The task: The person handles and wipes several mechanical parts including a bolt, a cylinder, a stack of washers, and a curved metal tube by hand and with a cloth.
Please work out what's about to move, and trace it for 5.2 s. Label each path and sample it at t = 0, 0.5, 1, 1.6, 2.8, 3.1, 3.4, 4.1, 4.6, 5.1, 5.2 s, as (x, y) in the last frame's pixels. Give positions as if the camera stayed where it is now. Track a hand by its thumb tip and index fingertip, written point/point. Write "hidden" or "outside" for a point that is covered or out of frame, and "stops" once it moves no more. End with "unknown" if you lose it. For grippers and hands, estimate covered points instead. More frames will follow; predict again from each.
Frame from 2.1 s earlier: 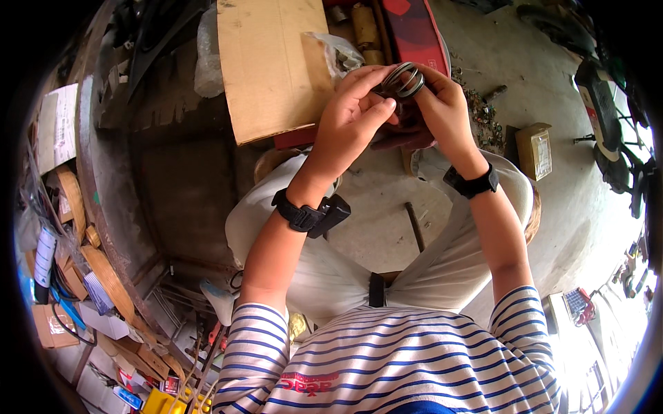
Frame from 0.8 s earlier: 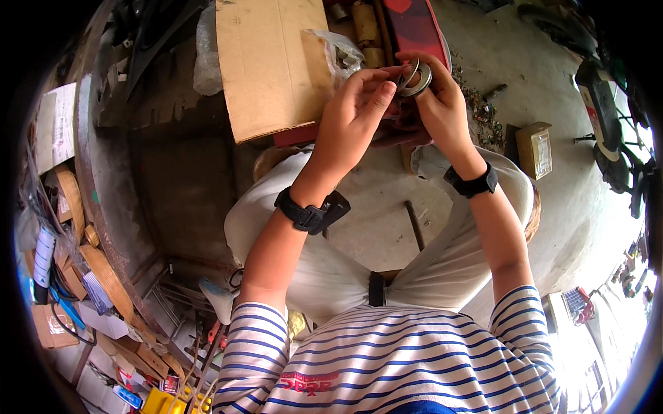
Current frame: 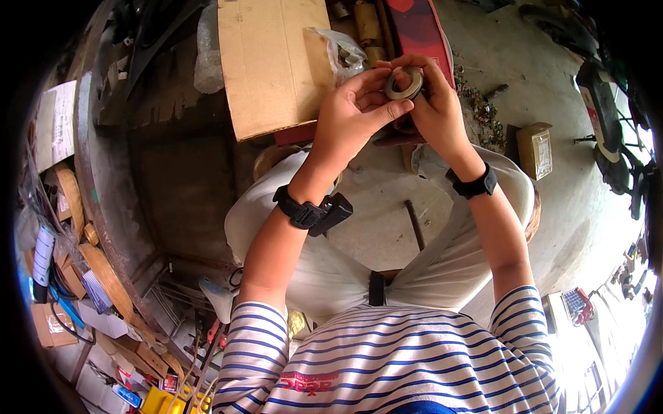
stack of metal washers: (404, 83) (405, 88) (401, 90) (379, 73) (397, 49) (395, 44) (357, 60) (350, 59) hidden hidden hidden
maroon cloth: (402, 132) (397, 135) (397, 135) (405, 130) (402, 118) (398, 112) (383, 141) (383, 142) (387, 136) (390, 131) (391, 131)
small clear plastic bag: (342, 53) (342, 53) (342, 53) (342, 53) (342, 53) (342, 53) (337, 49) (342, 46) (361, 45) (357, 49) (356, 48)
left hand: (406, 101)/(395, 69) (407, 108)/(403, 86) (404, 111)/(400, 93) (377, 77)/(392, 83) (333, 48)/(382, 66) (356, 70)/(360, 52) (352, 81)/(347, 58) (349, 82)/(350, 63) (355, 88)/(372, 66) (356, 86)/(366, 64) (354, 84)/(361, 61)
right hand: (405, 77)/(399, 63) (411, 92)/(391, 64) (406, 92)/(389, 70) (390, 108)/(387, 55) (420, 50)/(395, 64) (413, 47)/(386, 62) (362, 76)/(367, 80) (358, 87)/(363, 80) (368, 69)/(368, 57) stops

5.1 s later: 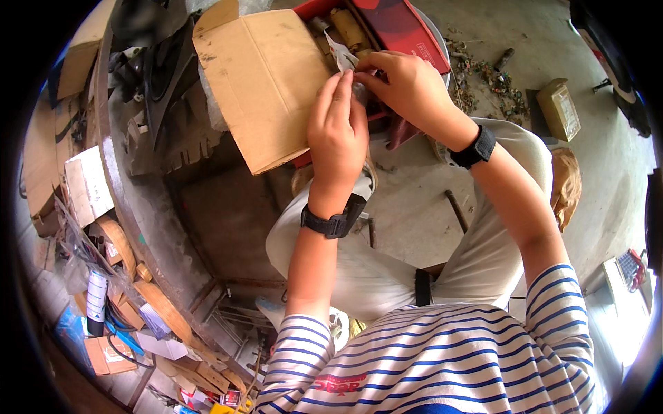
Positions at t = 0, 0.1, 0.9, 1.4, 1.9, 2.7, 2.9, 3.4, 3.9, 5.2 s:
single flat metal washer: hidden hidden (382, 65) (427, 55) (447, 70) (430, 68) (432, 67) (436, 66) stops
maroon cloth: (400, 128) (401, 129) (411, 111) (434, 92) (452, 117) (444, 115) stops
left hand: (352, 95)/(353, 71) (350, 93)/(348, 71) (361, 90)/(358, 68) (391, 104)/(408, 84) (408, 114)/(422, 95) (406, 118)/(418, 90) (408, 120)/(419, 89) stops
right hand: (362, 78)/(364, 68) (360, 77)/(361, 67) (393, 63)/(389, 60) (438, 53)/(437, 47) (450, 70)/(449, 60) (434, 68)/(439, 63) (427, 74)/(429, 68) (428, 71)/(422, 57) (441, 63)/(441, 55) (438, 64)/(443, 57)

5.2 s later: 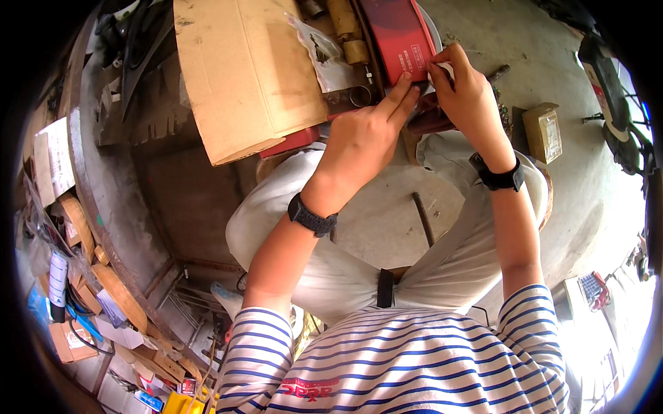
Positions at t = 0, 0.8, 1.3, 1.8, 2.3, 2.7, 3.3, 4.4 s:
single flat metal washer: (432, 75) (376, 70) (378, 48) (330, 50) hidden hidden hidden hidden
maroon cloth: (428, 116) (410, 117) (407, 100) (391, 127) (393, 122) (393, 122) (394, 121) (387, 78)
short metal cylinder sleeve: (352, 98) hidden hidden hidden hidden hidden (361, 79) (365, 89)
left hand: (388, 124)/(412, 93) (369, 76)/(370, 83) (360, 89)/(354, 121) (349, 100)/(333, 134) (340, 106)/(323, 142) (321, 109)/(312, 144) (330, 87)/(335, 117) (378, 105)/(355, 78)
right hand: (433, 68)/(439, 62) (401, 77)/(398, 72) (397, 47)/(397, 52) (342, 52)/(350, 50) (350, 45)/(349, 39) (376, 91)/(378, 87) (374, 74)/(383, 68) (389, 88)/(380, 49)

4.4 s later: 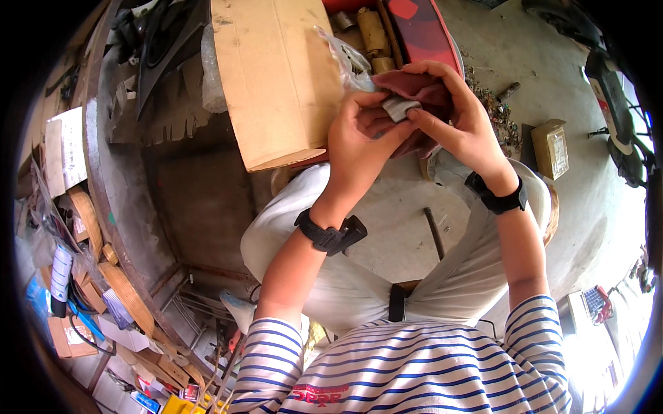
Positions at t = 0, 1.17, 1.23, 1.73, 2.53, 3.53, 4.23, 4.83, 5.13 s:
maroon cloth: (420, 98) (445, 122) (432, 124) (426, 113) (428, 104) (418, 127) (417, 142) (415, 146) (451, 129)
braided metal tube with brass tip: hidden hidden hidden hidden (134, 297) (129, 329) (153, 298) (161, 282) (343, 100)
left hand: (408, 123)/(387, 95) (393, 105)/(394, 91) (387, 113)/(382, 107) (323, 209)/(318, 184) (139, 296)/(132, 297) (176, 365)/(163, 345) (179, 349)/(169, 323) (194, 336)/(184, 309) (300, 243)/(305, 185)
right hand: (422, 108)/(414, 69) (453, 82)/(448, 70) (430, 82)/(424, 70) (408, 54)/(400, 46) (411, 62)/(408, 56) (386, 80)/(380, 64) (374, 88)/(372, 70) (372, 92)/(367, 69) (484, 57)/(453, 9)

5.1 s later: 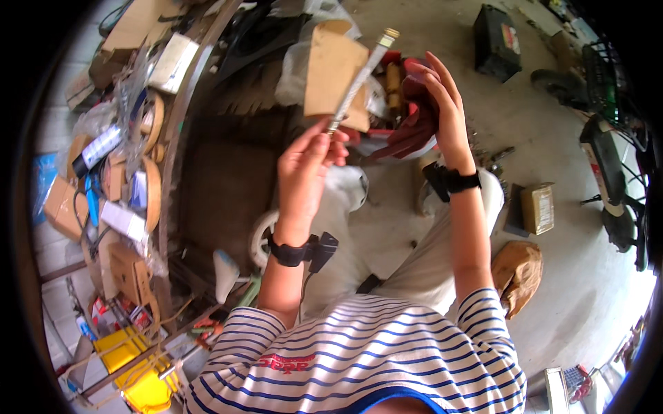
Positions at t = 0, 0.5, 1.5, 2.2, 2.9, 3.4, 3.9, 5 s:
maroon cloth: (414, 119) (457, 107) (436, 96) (434, 108) (442, 108) (442, 101) (427, 92) (442, 110)
braided metal tube with brass tip: (358, 81) (458, 77) (391, 68) (387, 68) (385, 81) (401, 62) (435, 74) (430, 87)
left hand: (323, 135)/(333, 117) (437, 85)/(430, 101) (405, 75)/(403, 74) (396, 82)/(403, 80) (393, 68)/(401, 79) (401, 64)/(420, 81) (434, 105)/(433, 101) (421, 94)/(418, 108)
right hand: (427, 77)/(422, 59) (463, 70)/(464, 67) (407, 106)/(395, 94) (441, 80)/(440, 76) (460, 83)/(452, 79) (460, 79)/(456, 69) (427, 90)/(421, 83) (455, 86)/(454, 76)

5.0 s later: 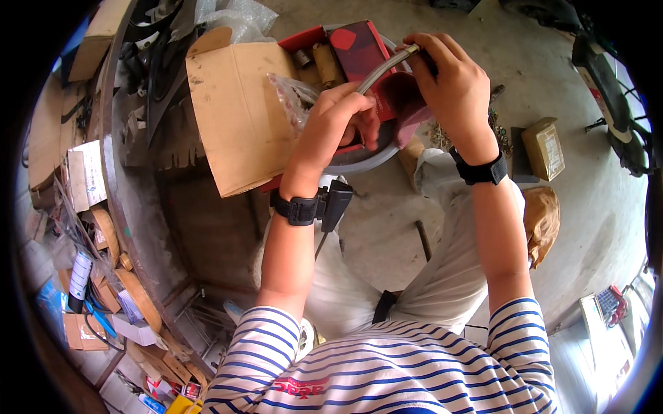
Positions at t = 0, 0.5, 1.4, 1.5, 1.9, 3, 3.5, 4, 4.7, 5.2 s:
maroon cloth: (406, 101) (405, 129) hidden hidden hidden hidden hidden (404, 112) (405, 111) (419, 119)
braided metal tube with brass tip: (377, 72) (343, 74) (287, 81) (283, 82) (283, 81) (298, 70) (316, 87) (347, 78) (363, 88) (384, 100)
left hand: (366, 91)/(369, 113) (322, 58)/(363, 47) (281, 64)/(315, 81) (278, 67)/(310, 88) (279, 64)/(300, 99) (280, 56)/(328, 50) (301, 62)/(331, 61) (337, 79)/(331, 103) (358, 74)/(357, 95) (372, 80)/(368, 117)
right hand: (416, 56)/(411, 41) (395, 74)/(405, 73) (360, 94)/(379, 103) (360, 92)/(380, 106) (352, 99)/(375, 110) (366, 107)/(378, 109) (366, 108)/(377, 110) (384, 56)/(376, 59) (399, 46)/(373, 48) (405, 54)/(381, 64)

